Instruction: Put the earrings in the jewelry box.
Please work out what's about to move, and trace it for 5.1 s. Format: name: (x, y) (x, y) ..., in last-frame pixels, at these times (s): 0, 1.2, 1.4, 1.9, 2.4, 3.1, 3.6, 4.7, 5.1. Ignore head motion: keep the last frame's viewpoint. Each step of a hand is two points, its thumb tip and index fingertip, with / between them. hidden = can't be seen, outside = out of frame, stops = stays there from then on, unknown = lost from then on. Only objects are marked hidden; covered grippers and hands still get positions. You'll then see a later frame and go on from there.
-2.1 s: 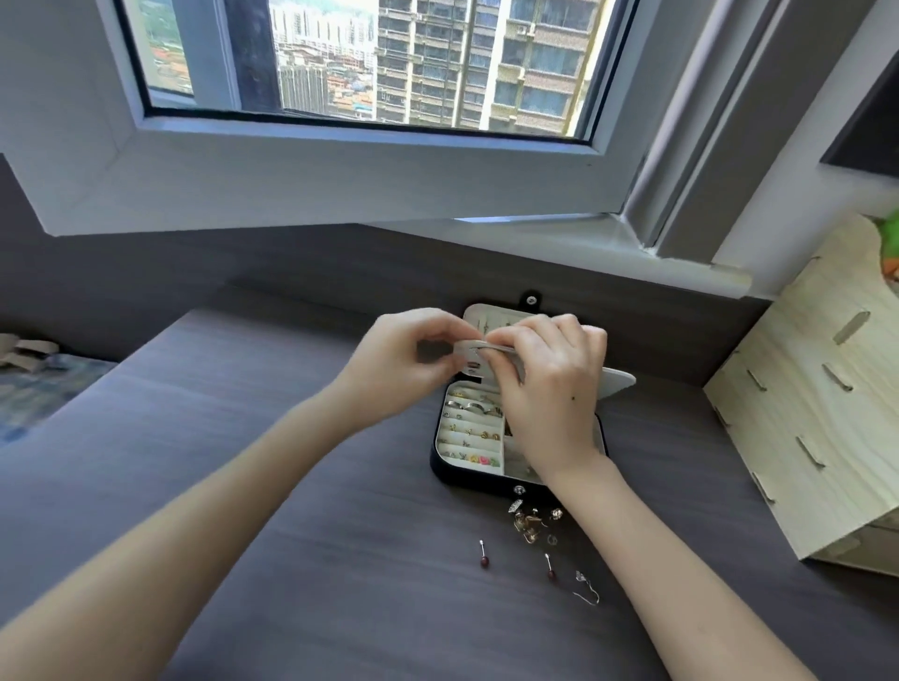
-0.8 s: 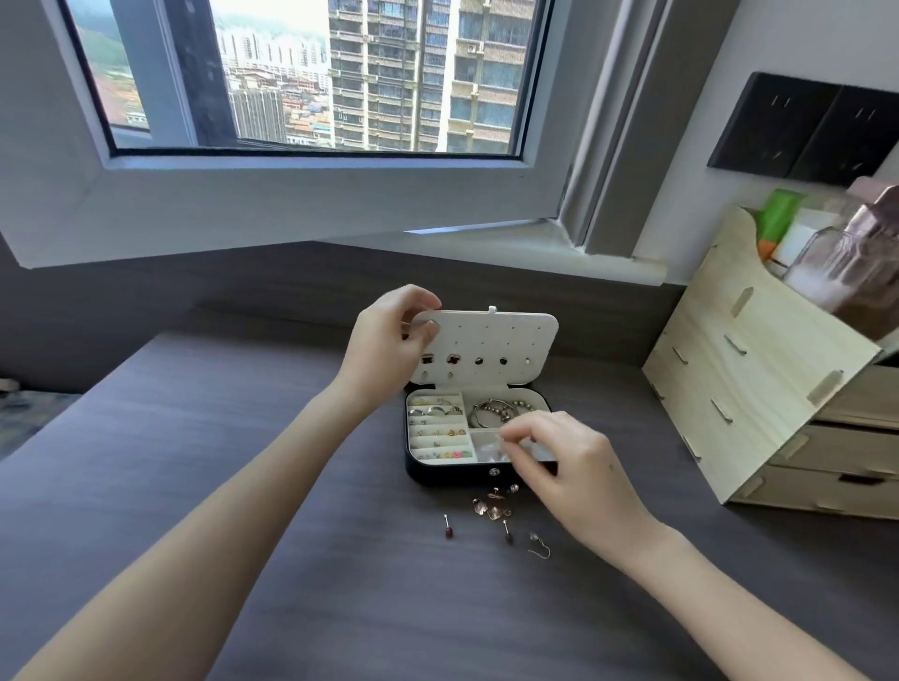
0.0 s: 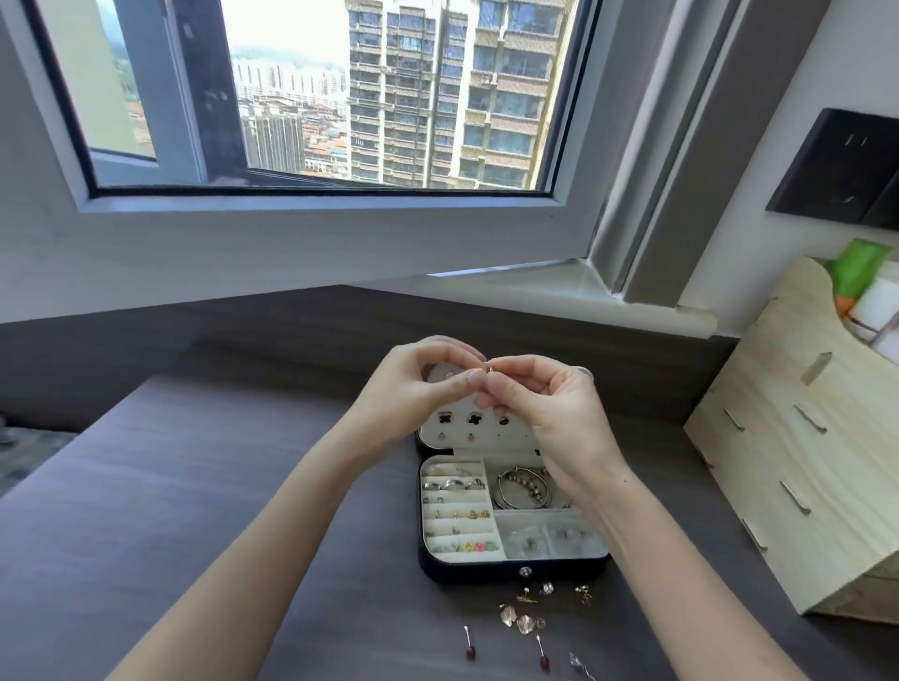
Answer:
white perforated earring panel of the jewelry box: (489, 414) (488, 406) (486, 408) (487, 411) (493, 443) (498, 453) (497, 454) (498, 447) (496, 446)
white square stud earring: (487, 368) (487, 388) (478, 389) (481, 390) (482, 456) hidden hidden hidden hidden
left hand: (494, 376)/(489, 377) (461, 356)/(468, 362) (458, 355)/(466, 361) (462, 360)/(467, 368) (464, 401)/(469, 404) (489, 445)/(495, 449) stops
right hand: (484, 378)/(480, 368) (487, 390)/(490, 386) (479, 388)/(482, 385) (486, 383)/(493, 379) (486, 438)/(504, 437) (485, 444)/(506, 444) (486, 444)/(507, 445) (486, 436)/(506, 438) (487, 436)/(505, 438)

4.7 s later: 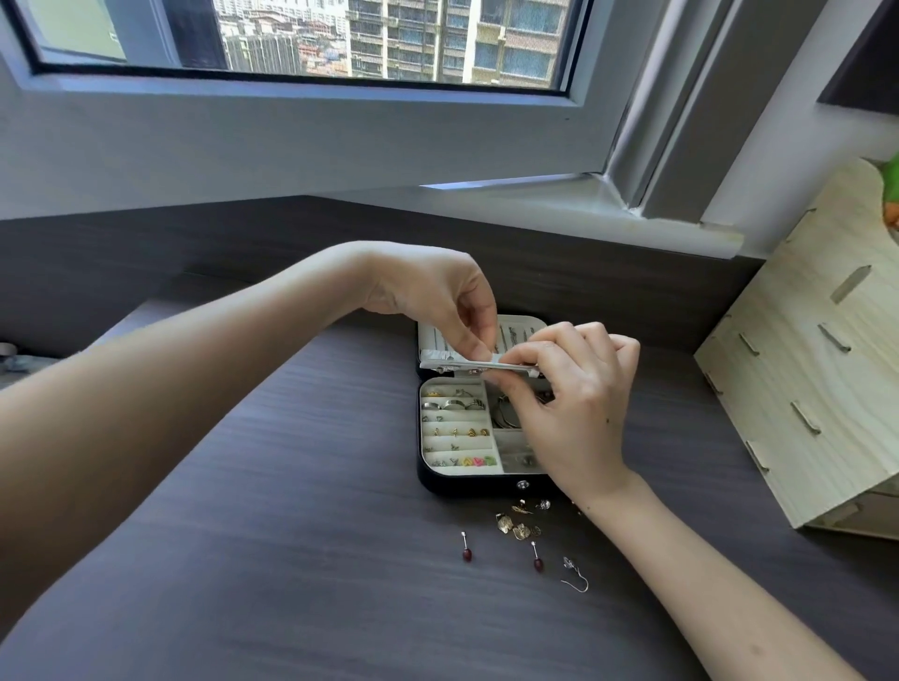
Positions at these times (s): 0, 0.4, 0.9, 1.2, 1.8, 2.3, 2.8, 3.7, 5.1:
white perforated earring panel of the jewelry box: (499, 366) (498, 366) (492, 345) (509, 338) (507, 323) (497, 320) (489, 341) stops
white flower stud earring: (504, 524) (504, 524) (504, 524) (504, 524) (508, 525) (478, 430) (458, 403) (464, 394) (517, 418)
left hand: (493, 363)/(491, 357) (491, 360)/(491, 363) (495, 313)/(483, 321) (479, 324)/(481, 321) (444, 285)/(440, 268) (424, 311)/(420, 280) (457, 394)/(457, 405) (465, 388)/(465, 402) (462, 403)/(446, 404)
right hand: (487, 354)/(507, 357) (487, 354)/(507, 357) (486, 327)/(508, 323) (524, 365)/(538, 363) (508, 509)/(510, 517) (475, 422)/(479, 433) (459, 402)/(460, 412) (458, 394)/(460, 406) (515, 427)/(511, 432)

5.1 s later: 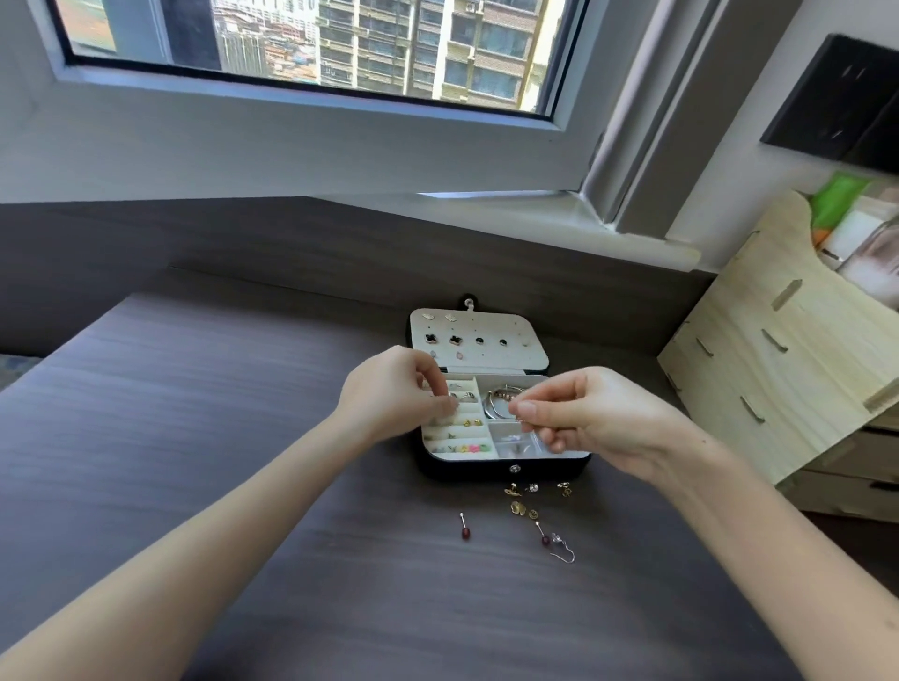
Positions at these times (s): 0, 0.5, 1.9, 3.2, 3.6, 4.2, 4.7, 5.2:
white flower stud earring: (513, 407) (521, 422) (476, 430) hidden hidden (481, 435) stops
cream and gold stud earring: (518, 508) (518, 508) (518, 508) (506, 463) (504, 433) (474, 397) (463, 432) (465, 434)
left hand: (458, 396)/(444, 397) (520, 409)/(512, 427) (400, 416)/(456, 434) (502, 474)/(500, 469) (511, 432)/(493, 441) (433, 358)/(445, 375) (418, 364)/(430, 379) (429, 382)/(442, 398)
right hand: (510, 416)/(507, 420) (520, 419)/(510, 432) (469, 425)/(475, 424) (498, 467)/(510, 474) (494, 449)/(499, 452) (465, 396)/(472, 407) (453, 424)/(467, 429) (512, 402)/(520, 419)

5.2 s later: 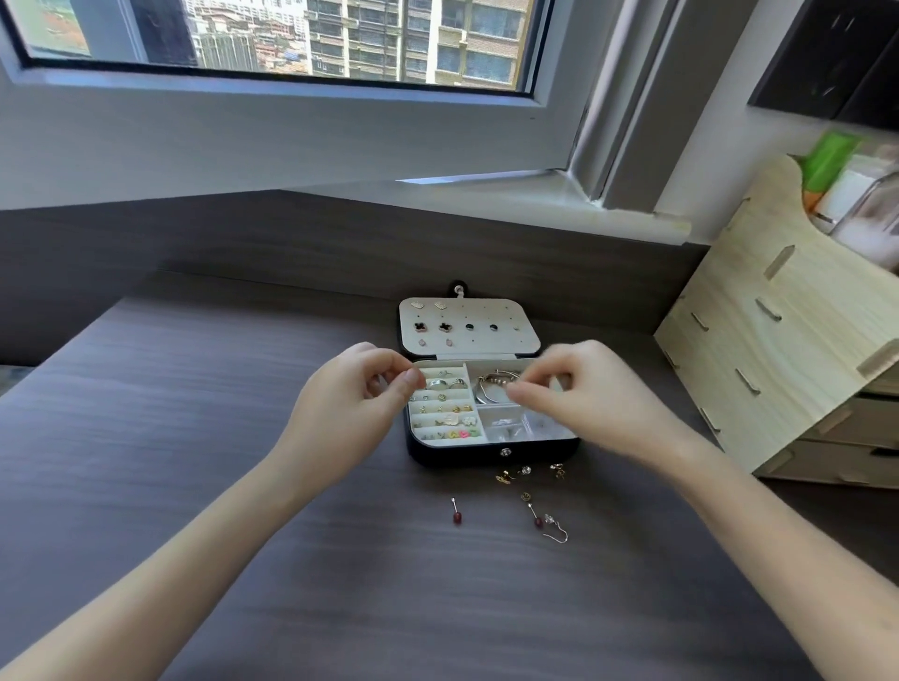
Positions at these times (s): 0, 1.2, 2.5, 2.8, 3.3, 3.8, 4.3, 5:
silver hook drop earring: (525, 470) (548, 491) (509, 361) (500, 318) (496, 297) (502, 304) (485, 284) hidden
left hand: (413, 369)/(427, 385) (527, 468)/(526, 456) (502, 352)/(499, 303) (498, 313)/(480, 275) (457, 282)/(450, 295) (449, 287)/(450, 300) (473, 253)/(468, 267) (474, 250)/(467, 254)
right hand: (498, 385)/(507, 401) (548, 475)/(550, 492) (498, 353)/(493, 361) (495, 308)/(487, 322) (494, 297)/(490, 300) (506, 295)/(502, 300) (489, 276)/(482, 279) (487, 273)/(483, 280)

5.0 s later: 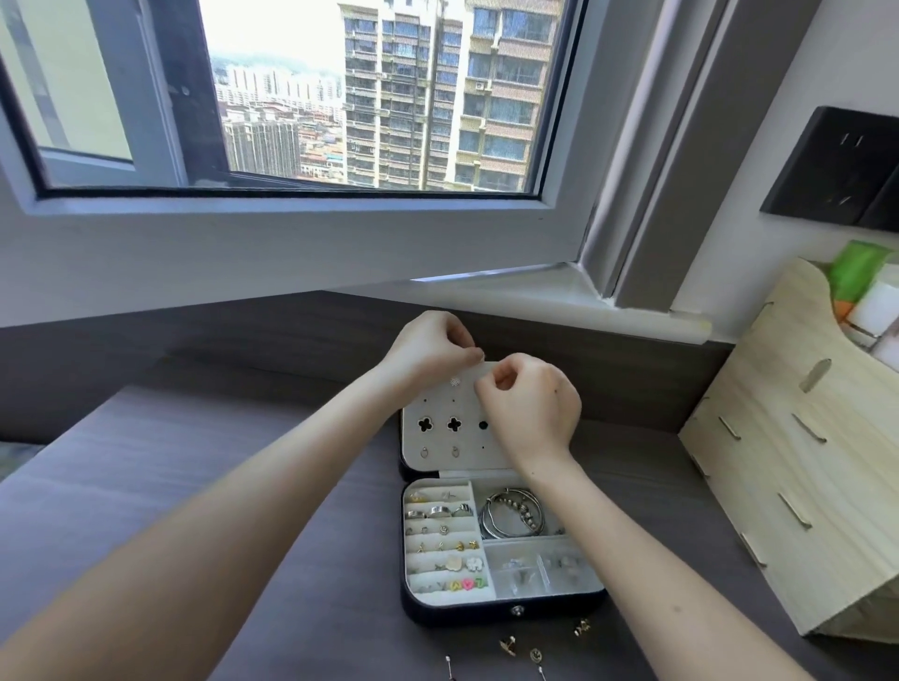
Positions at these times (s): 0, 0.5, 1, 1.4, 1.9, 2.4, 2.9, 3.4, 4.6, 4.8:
white perforated earring panel of the jewelry box: (475, 418) (478, 420) (482, 423) (487, 423) (491, 431) stops
silver hook drop earring: outside outside outside outside outside (569, 494) (526, 396) (520, 399) stops
small gold stud earring: (582, 628) (582, 628) (582, 628) (582, 628) (582, 628) (582, 628) (582, 628) (582, 628) (579, 623) (581, 603)
left hand: (480, 349)/(474, 351) (486, 354)/(475, 350) (479, 362)/(475, 351) (493, 372)/(480, 357) (492, 370)/(486, 359) (480, 366)/(488, 365) (461, 367)/(485, 364) (458, 372)/(487, 367) (446, 395)/(471, 368) (449, 399)/(471, 381)
right hand: (494, 373)/(490, 382) (490, 363)/(482, 381) (488, 364)/(497, 379) (531, 563)/(537, 568) outside (588, 474)/(581, 496) (530, 382)/(546, 377) (526, 373)/(540, 368) (585, 631)/(584, 633) (586, 600)/(588, 619)

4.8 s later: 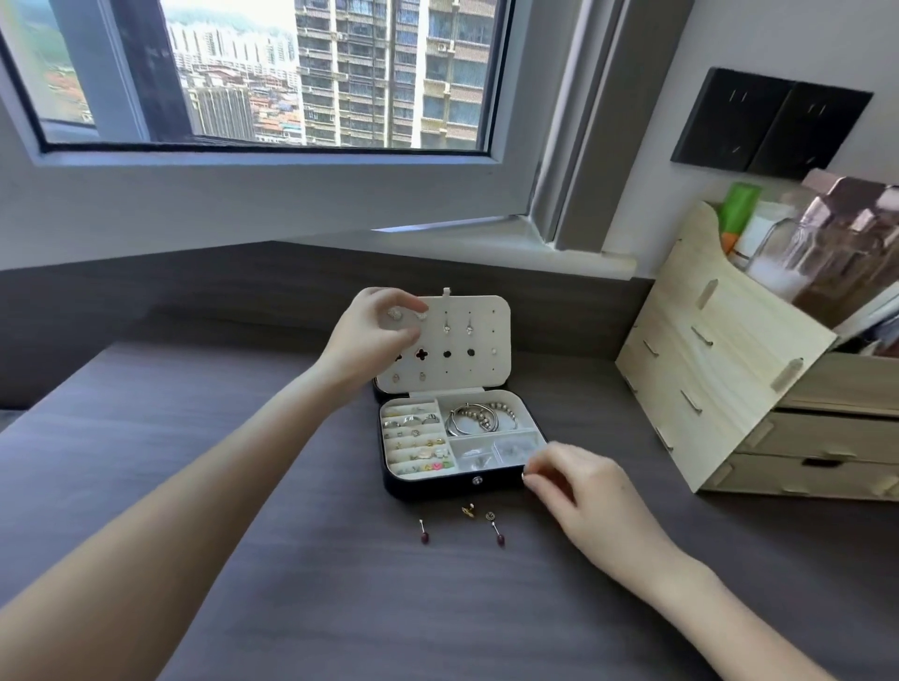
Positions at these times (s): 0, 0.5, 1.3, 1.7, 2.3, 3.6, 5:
white perforated earring panel of the jewelry box: (445, 345) (443, 343) (441, 337) (445, 344) (443, 342) (443, 343) (443, 392)
small gold stud earring: (524, 476) (457, 408) (410, 330) (410, 336) (400, 356) (400, 350) hidden
left hand: (414, 328)/(431, 309) (388, 343)/(403, 318) (409, 332)/(414, 332) (413, 339)/(414, 342) (403, 347)/(407, 357) (380, 330)/(391, 333) (406, 390)/(412, 389)
right hand: (528, 473)/(528, 484) (459, 405)/(443, 408) (414, 318)/(410, 330) (407, 336)/(405, 342) (397, 355)/(400, 357) (397, 344)/(396, 349) (407, 384)/(437, 388)

